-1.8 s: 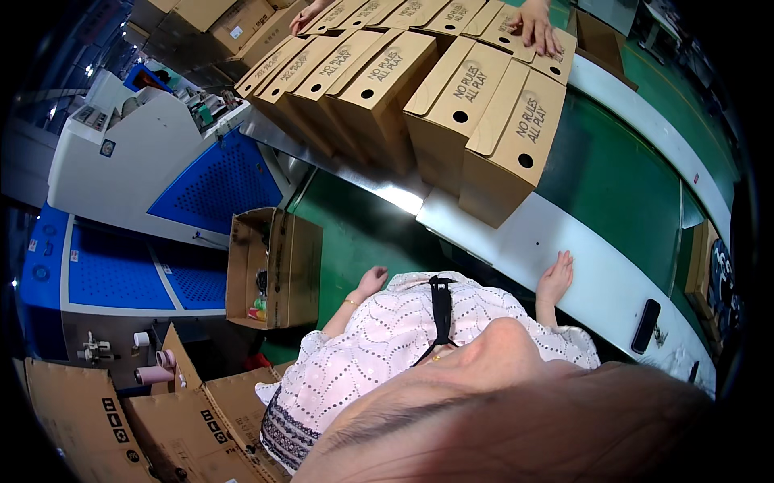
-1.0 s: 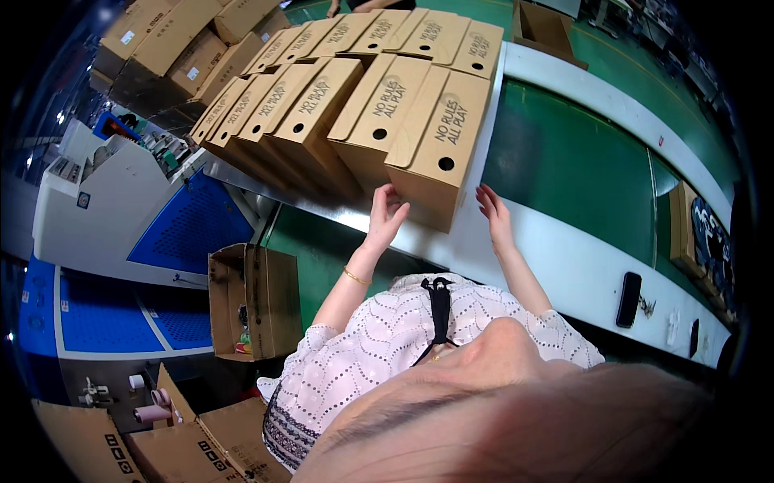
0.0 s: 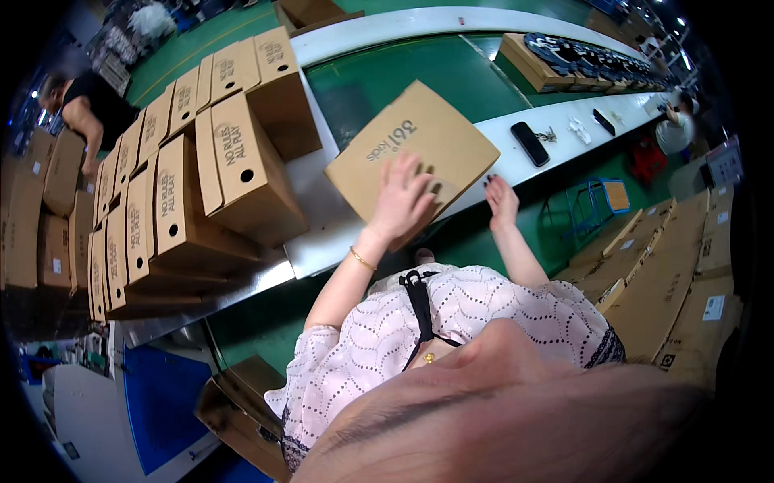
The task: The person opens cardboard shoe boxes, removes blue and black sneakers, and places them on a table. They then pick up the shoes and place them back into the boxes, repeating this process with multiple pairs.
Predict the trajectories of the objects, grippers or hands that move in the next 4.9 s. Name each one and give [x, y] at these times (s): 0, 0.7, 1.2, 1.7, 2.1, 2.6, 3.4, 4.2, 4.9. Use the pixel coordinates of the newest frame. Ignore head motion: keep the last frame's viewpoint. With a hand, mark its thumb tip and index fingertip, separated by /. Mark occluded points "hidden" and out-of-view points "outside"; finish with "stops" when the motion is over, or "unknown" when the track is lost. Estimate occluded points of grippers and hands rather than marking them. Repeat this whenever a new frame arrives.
brown cardboard shoe box: [411, 159] [428, 157] [495, 121] [464, 146] [473, 128] [467, 126] [474, 112] stops
blue and black sneaker: hidden hidden hidden hidden hidden hidden [438, 138] [436, 121] [553, 63]
white patterned tissue paper: hidden hidden [420, 147] [420, 147] [420, 147] [411, 146] [468, 87] [404, 132] [447, 122]
thin metal pick tool: hidden hidden [576, 94] [516, 159] [560, 133] hidden hidden [440, 169] hidden
left hand: [430, 196]/[428, 178] [363, 201]/[364, 210] [536, 173]/[543, 138] [518, 194]/[525, 186] [520, 156]/[521, 145] [410, 158]/[377, 159] [468, 95]/[464, 87] [398, 197]/[397, 179] [375, 201]/[376, 211]
right hand: [502, 180]/[495, 176] [455, 154]/[457, 144] [606, 98]/[574, 86] [508, 154]/[510, 158] [545, 123]/[540, 113] [494, 156]/[484, 148] [437, 171]/[437, 165] [441, 162]/[434, 159] [594, 69]/[594, 64]

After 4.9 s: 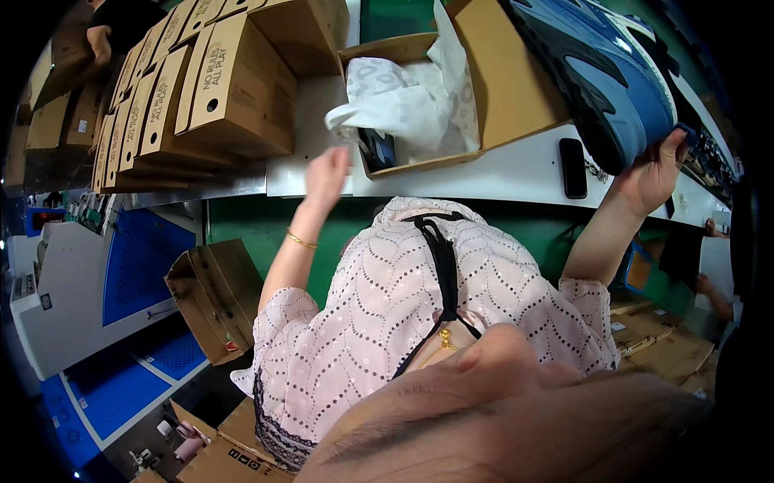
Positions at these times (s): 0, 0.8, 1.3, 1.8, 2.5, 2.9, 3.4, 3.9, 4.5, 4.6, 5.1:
brown cardboard shoe box: [453, 106] [453, 106] [453, 106] [453, 106] [453, 106] [453, 106] [432, 106] [476, 68] [495, 68] stops
brown cardboard shoe box: [302, 36] [302, 36] [302, 36] [302, 36] [302, 36] [302, 36] [302, 36] [302, 36] outside outside [388, 77]
blue and black sneaker: [599, 78] [578, 90] [623, 101] [620, 108] [485, 31] stops
blue and black sneaker: [379, 147] [406, 132] [405, 120] [304, 117] [406, 144] [461, 146] [486, 84] [527, 45] stops
white patterned tissue paper: [399, 103] [438, 32] stops
thin metal pick tool: hidden hidden hidden [669, 170] [540, 110] hidden hidden hidden [533, 175] [526, 173] [521, 180]
left hand: [347, 152]/[346, 162] [406, 109]/[392, 105] [348, 193]/[355, 123] [292, 176]/[298, 139] [315, 190]/[373, 153] [333, 99]/[419, 96] [395, 171]/[368, 118] [448, 87]/[431, 49] [325, 0]/outside outside [304, 11]/[299, 15]
right hand: [674, 129]/[678, 124] [661, 136]/[663, 122] [700, 167]/[695, 138] [656, 133]/[665, 126] [535, 136]/[494, 56] [596, 154]/[558, 88] [488, 118]/[505, 110] [528, 81]/[547, 62] [527, 169]/[515, 170] [521, 168]/[508, 168] [515, 177]/[502, 182]

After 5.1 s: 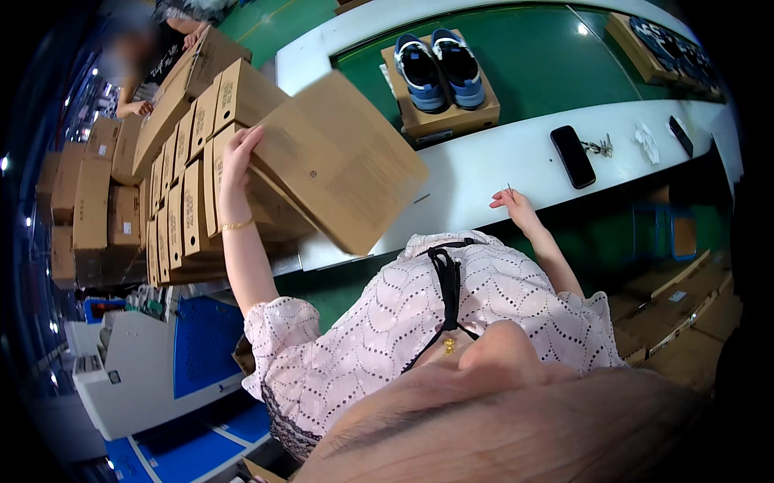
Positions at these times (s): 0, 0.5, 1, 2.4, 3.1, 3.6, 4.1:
brown cardboard shoe box: [339, 159] [348, 203] [319, 224] [371, 122] [363, 105] [318, 91] [369, 84]
thin metal pick tool: [510, 193] hidden hidden hidden [498, 171] [430, 69] [461, 70]
left hand: [263, 127]/[264, 128] [323, 200]/[299, 197] [316, 246]/[328, 239] [330, 168]/[334, 178] [347, 121]/[327, 116] [478, 109]/[466, 75] [450, 131]/[445, 114]
right hand: [503, 192]/[494, 202] [470, 212]/[465, 216] [428, 199]/[423, 186] [424, 158]/[407, 165] [490, 158]/[476, 168] [413, 61]/[415, 74] [452, 69]/[462, 68]

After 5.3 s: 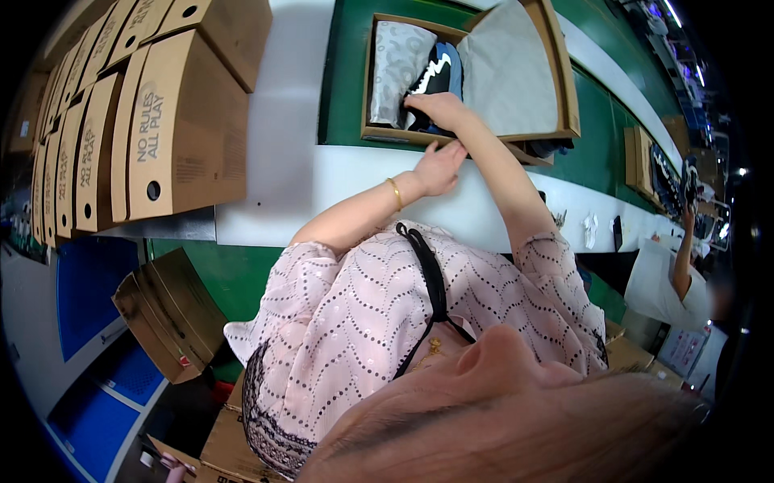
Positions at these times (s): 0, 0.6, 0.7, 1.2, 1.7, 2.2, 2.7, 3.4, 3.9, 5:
brown cardboard shoe box: [462, 85] [487, 103] stops
brown cardboard shoe box: [181, 130] [181, 130] [181, 130] [181, 130] [181, 130] [181, 130] [181, 130] [181, 130] [181, 130] [316, 131]
blue and black sneaker: [435, 82] [457, 81] [464, 68] [473, 67] [495, 77] [506, 83] [542, 84] [595, 90] [465, 73] [499, 83]
blue and black sneaker: hidden hidden hidden hidden [377, 103] [395, 106] [434, 108] [392, 182] [392, 182] [586, 99]
white patterned tissue paper: [397, 70] [411, 70] [410, 68] [407, 73] [389, 67] [396, 68] [400, 81] [428, 86] hidden hidden
thin metal pick tool: hidden [468, 100] [483, 88] [502, 97] [512, 113] [527, 124] [561, 128] [600, 188] [502, 90] hidden
left hand: [457, 178]/[466, 149] [401, 116]/[412, 102] [393, 105]/[403, 94] [386, 122]/[400, 109] [341, 90]/[335, 91] [405, 99]/[395, 80] [417, 117]/[423, 122] [422, 121]/[419, 105] [302, 110]/[296, 94] [240, 159]/[220, 142]
right hand: [422, 112]/[410, 109] [461, 99]/[459, 83] [467, 97]/[467, 79] [478, 113]/[482, 97] [485, 124]/[494, 109] [500, 133]/[509, 118] [514, 129]/[538, 119] [578, 154]/[606, 147] [477, 111]/[481, 90] [587, 134]/[589, 138]

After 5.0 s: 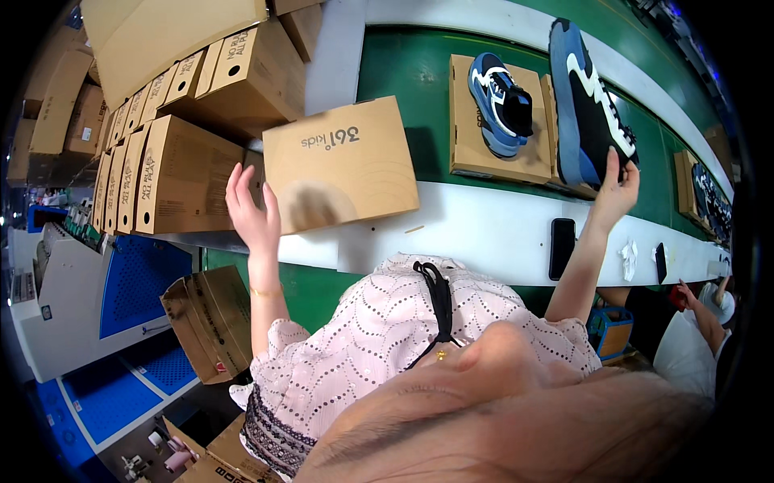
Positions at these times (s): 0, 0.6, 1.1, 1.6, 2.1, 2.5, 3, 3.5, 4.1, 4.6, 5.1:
brown cardboard shoe box: [340, 165] [373, 160] [407, 110] [445, 113] [457, 110] [460, 112] [457, 108] [465, 119] stops
blue and black sneaker: [589, 106] [593, 146] stops
blue and black sneaker: hidden hidden hidden [420, 116] [420, 116] [420, 116] [439, 112] [443, 109] [488, 115] [485, 110] [513, 93]
blue and black sneaker: hidden hidden hidden hidden hidden hidden hidden hidden [415, 140] [420, 164] [426, 191]
white patterned tissue paper: hidden hidden hidden [388, 108] [388, 108] [388, 108] [388, 108] [402, 99] [427, 107] [419, 104] [423, 118]
thin metal pick tool: hidden [491, 200] [508, 194] [532, 184] [545, 116] [547, 115] hidden hidden [502, 135] [497, 114] [537, 139]
left hand: [272, 189]/[255, 173] [320, 193]/[341, 193] [413, 147]/[412, 158] [498, 187]/[492, 149] [501, 200]/[504, 158] [494, 196]/[504, 162] [500, 199]/[503, 162] [427, 155]/[429, 131] [402, 125]/[403, 133] [431, 140]/[417, 119] [388, 203]/[406, 181]
right hand: [611, 150]/[616, 155] [481, 184]/[483, 166] [511, 182]/[503, 164] [511, 157]/[496, 159] [525, 100]/[529, 108] [538, 110]/[543, 111] [430, 151]/[428, 150] [456, 135]/[448, 123] [496, 133]/[501, 115] [479, 142]/[486, 126] [512, 128]/[533, 113]

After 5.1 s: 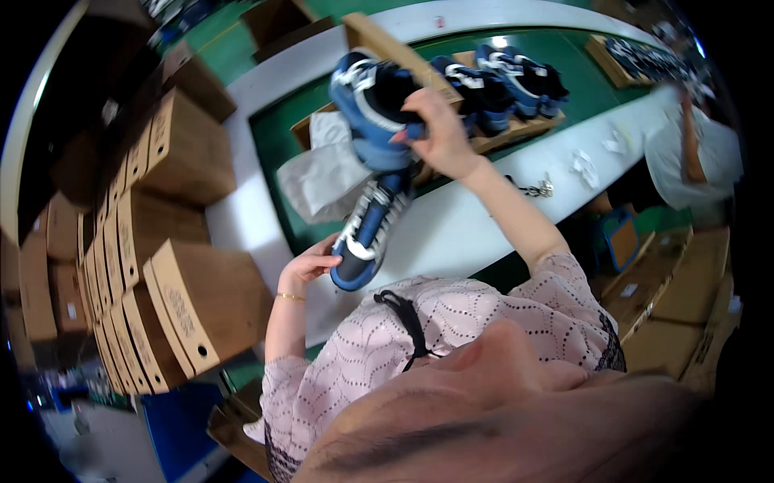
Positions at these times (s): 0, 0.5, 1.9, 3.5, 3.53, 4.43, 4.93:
brown cardboard shoe box: [145, 338] [145, 338] [271, 237] [317, 160] [316, 157] [338, 153] [353, 143]
blue and black sneaker: [377, 109] [364, 141] [342, 153] stops
blue and black sneaker: [373, 229] [379, 235] [382, 250] [363, 169] stops
white patterned tissue paper: [322, 175] [339, 158] hidden hidden hidden hidden hidden
thin metal pick tool: [426, 132] [483, 139] hidden hidden hidden [394, 93] hidden
left hand: [343, 258]/[352, 230] [391, 179]/[371, 150] [288, 279]/[253, 256] [294, 180]/[283, 187] [293, 177]/[281, 183] [425, 168]/[404, 141] [388, 172]/[372, 166]
right hand: [402, 136]/[410, 112] [444, 128]/[452, 97] [424, 229]/[418, 212] [362, 178]/[347, 164] [365, 176]/[349, 162] [371, 96]/[380, 94] [405, 97]/[411, 92]

